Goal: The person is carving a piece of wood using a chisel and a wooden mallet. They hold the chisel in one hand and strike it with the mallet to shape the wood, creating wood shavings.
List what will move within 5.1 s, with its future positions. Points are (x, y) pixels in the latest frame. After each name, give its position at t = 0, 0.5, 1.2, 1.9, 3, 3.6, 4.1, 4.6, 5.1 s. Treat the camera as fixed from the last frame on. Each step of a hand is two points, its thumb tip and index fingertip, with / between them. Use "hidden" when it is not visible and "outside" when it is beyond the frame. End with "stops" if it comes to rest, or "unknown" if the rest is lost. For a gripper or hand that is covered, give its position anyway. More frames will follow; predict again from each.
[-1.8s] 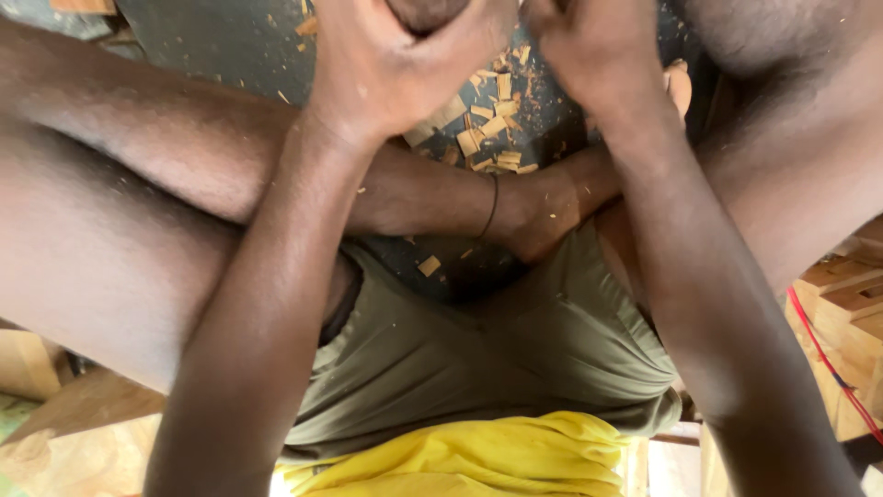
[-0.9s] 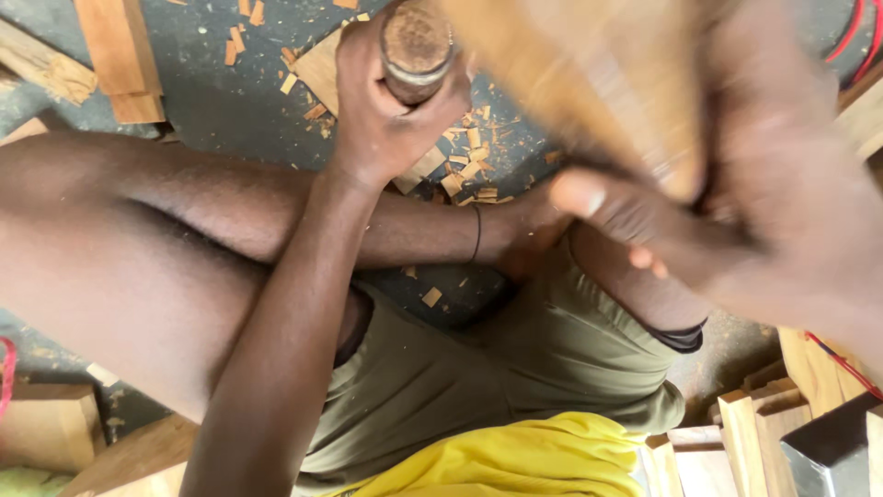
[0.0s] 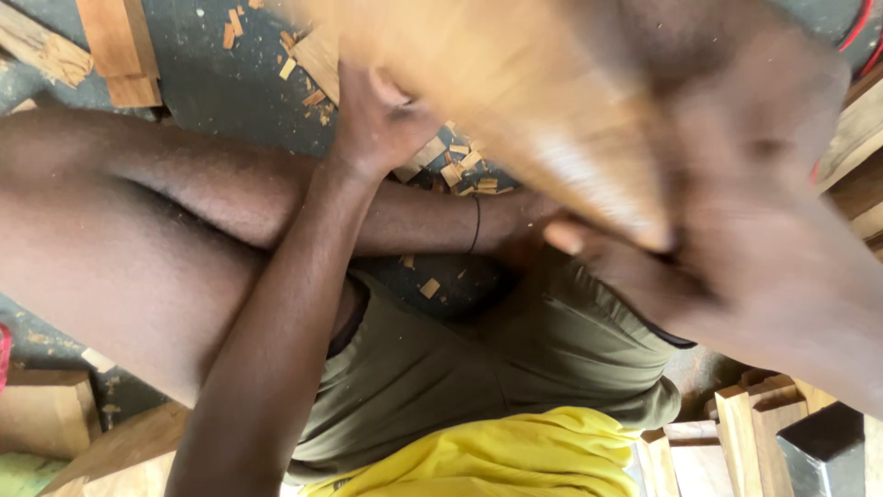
wood-handled chisel: (374, 38) (300, 11) (356, 83) (348, 93) (417, 111) (331, 75) (304, 75) (324, 93) hidden
club-shaped wooden mallet: (531, 104) (635, 88) (622, 154) (617, 145) (605, 70) (590, 181) (584, 192) (580, 171) (357, 90)
left hand: (453, 96)/(445, 53) outside/(363, 10) (428, 52)/(388, 63) (425, 56)/(384, 66) (454, 126)/(420, 85) (415, 42)/(386, 55) (392, 70)/(351, 73) (409, 80)/(377, 96) (425, 117)/(402, 121)
right hand: (577, 237)/(605, 100) (624, 209)/(661, 152) (606, 233)/(632, 202) (604, 230)/(628, 196) (618, 249)/(663, 128) (588, 261)/(604, 215) (582, 263)/(608, 220) (581, 263)/(605, 211) (583, 245)/(610, 78)

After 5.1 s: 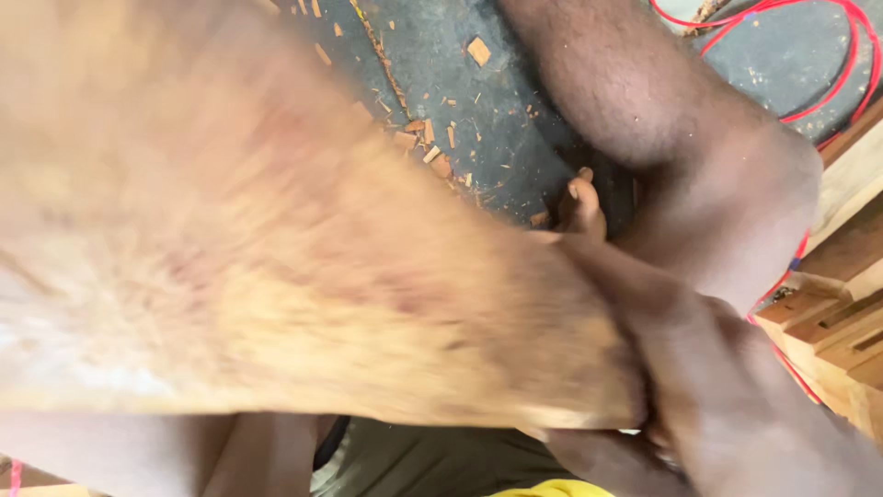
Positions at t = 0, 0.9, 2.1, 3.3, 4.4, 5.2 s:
wood-handled chisel: hidden hidden (265, 251) hidden hidden (88, 266)
club-shaped wooden mallet: (304, 262) (312, 296) (556, 228) (355, 341) (359, 84) (359, 84)
long pale wooden rail with tenon: (366, 193) (366, 193) (366, 193) hidden (328, 240) (327, 236)
left hand: (396, 219)/(371, 229) (378, 215)/(357, 222) (363, 210)/(329, 226) (426, 219)/(401, 227) (207, 167)/(175, 182) (222, 185)/(163, 181)
right hand: (558, 407)/(576, 242) (597, 485)/(659, 317) (579, 317)/(611, 240) (588, 412)/(579, 228) (367, 229)/(384, 218) (370, 231)/(364, 191)

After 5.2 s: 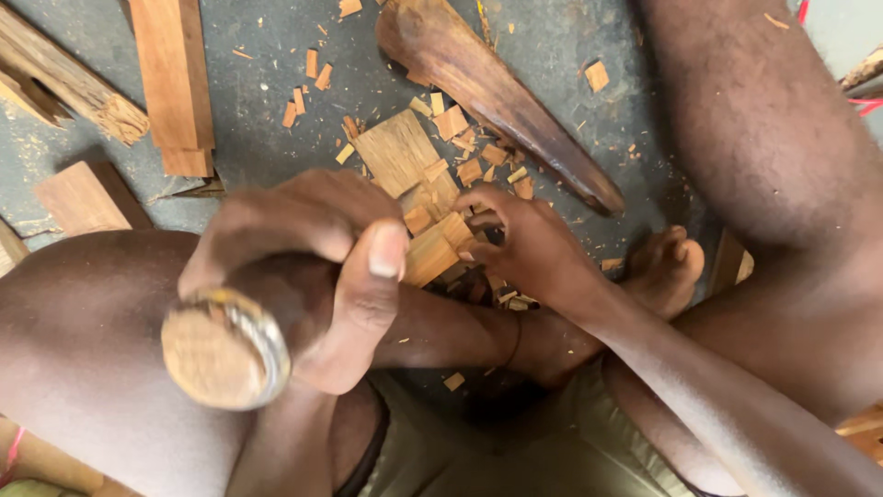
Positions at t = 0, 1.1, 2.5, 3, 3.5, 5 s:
wood-handled chisel: (262, 315) (636, 101) (559, 102) (621, 127) (675, 171) (681, 146)
club-shaped wooden mallet: (494, 99) (782, 128) (868, 243) (862, 272) (860, 290) outside
long pale wooden rail with tenon: (430, 254) (506, 263) stops
left hand: (401, 234)/(349, 227) (667, 132)/(671, 57) (619, 98)/(589, 96) (649, 162)/(653, 89) (670, 221)/(713, 131) (666, 190)/(690, 122)
right hand: (466, 250)/(468, 207) (750, 175)/(773, 142) outside/(880, 180) outside outside outside/(838, 305)

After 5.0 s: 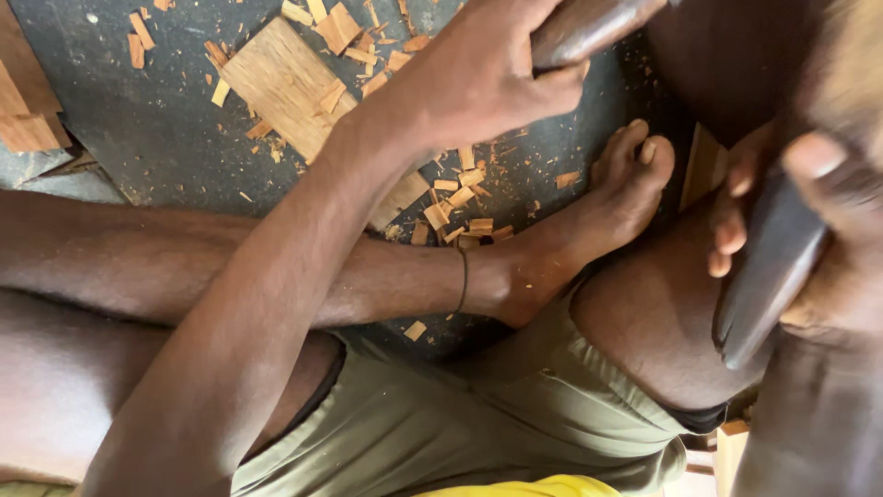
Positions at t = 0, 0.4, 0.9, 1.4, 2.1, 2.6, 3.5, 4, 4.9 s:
wood-handled chisel: (577, 34) (556, 56) (551, 25) (573, 35) (562, 49) (580, 44) (563, 35) (553, 22) (556, 13)
club-shaped wooden mallet: (807, 173) (773, 134) (784, 151) (798, 220) (750, 146) (784, 192) (803, 256) (746, 152) (781, 139)
left hand: (567, 92)/(584, 4) (540, 95)/(561, 20) (550, 79)/outside (562, 89)/outside (557, 100)/outside (565, 100)/outside (564, 81)/outside (548, 80)/outside (544, 77)/(542, 1)
right hand: (808, 162)/(758, 193) (717, 186)/(687, 196) (773, 164)/(741, 161) (848, 195)/(775, 204) (723, 216)/(699, 193) (803, 206)/(739, 239) (835, 207)/(775, 220) (706, 193)/(715, 132) (757, 160)/(759, 79)

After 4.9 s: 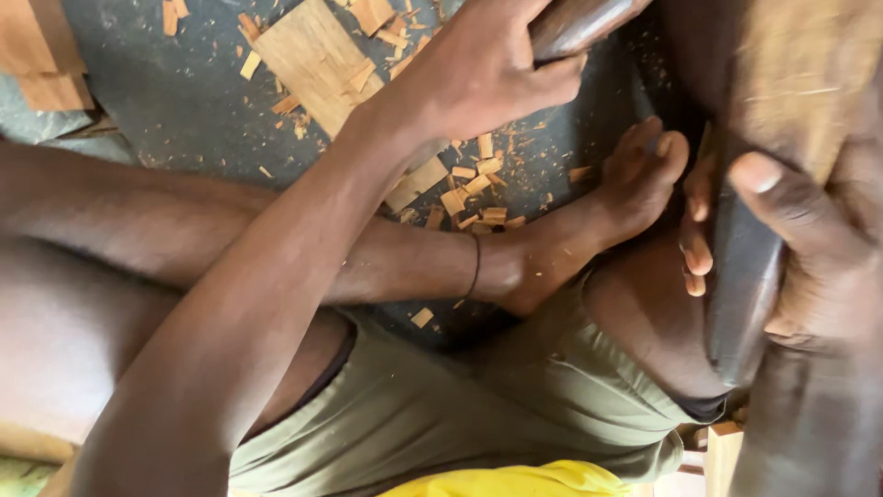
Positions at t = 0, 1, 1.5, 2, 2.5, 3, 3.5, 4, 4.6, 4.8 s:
wood-handled chisel: (568, 28) (386, 72) (495, 159) (482, 89) (521, 53) (493, 117) (620, 400) (608, 453) (535, 487) outside
club-shaped wooden mallet: (780, 145) (604, 84) (490, 256) stops
long pale wooden rail with tenon: (398, 190) (398, 190) (398, 190) (348, 153) hidden hidden (343, 215) (378, 202) (386, 274) (384, 285)
left hand: (556, 86)/(556, 17) outside (498, 218)/(544, 139) (348, 190)/(310, 105) unknown
right hand: (759, 162)/(759, 91) (562, 148)/(618, 57) (522, 132)/(435, 117) (464, 115)/(457, 83) (500, 73)/(485, 39) (473, 151)/(464, 113) (652, 460)/(667, 379) outside/(605, 429) outside/(554, 478) outside/(553, 482)

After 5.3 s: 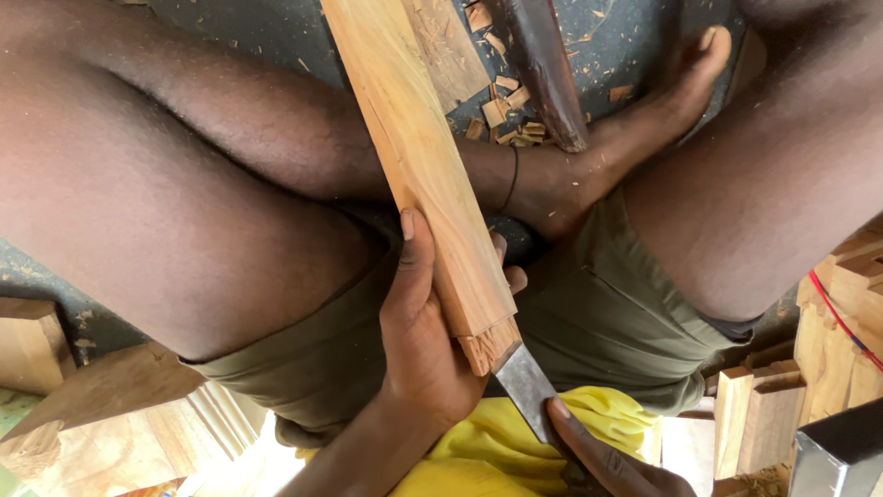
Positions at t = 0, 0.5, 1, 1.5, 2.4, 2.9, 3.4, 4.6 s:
wood-handled chisel: (549, 425) (543, 413) (572, 434) (556, 432) (611, 413) (559, 419) (595, 400) outside
long pale wooden rail with tenon: (417, 163) (431, 161) (420, 162) (431, 165) (417, 161) (407, 157) (373, 155) (86, 12)
left hand: (395, 225)/(466, 211) (418, 242)/(488, 230) (402, 233)/(474, 201) (410, 234)/(486, 222) (400, 234)/(476, 202) (390, 229)/(467, 189) (365, 236)/(450, 199) (296, 290)/(268, 210)
right hand: (568, 465)/(557, 401) (556, 456)/(549, 392) (582, 468)/(586, 402) (572, 468)/(572, 398) (587, 446)/(613, 377) (567, 477)/(563, 400) (579, 431)/(593, 375) outside

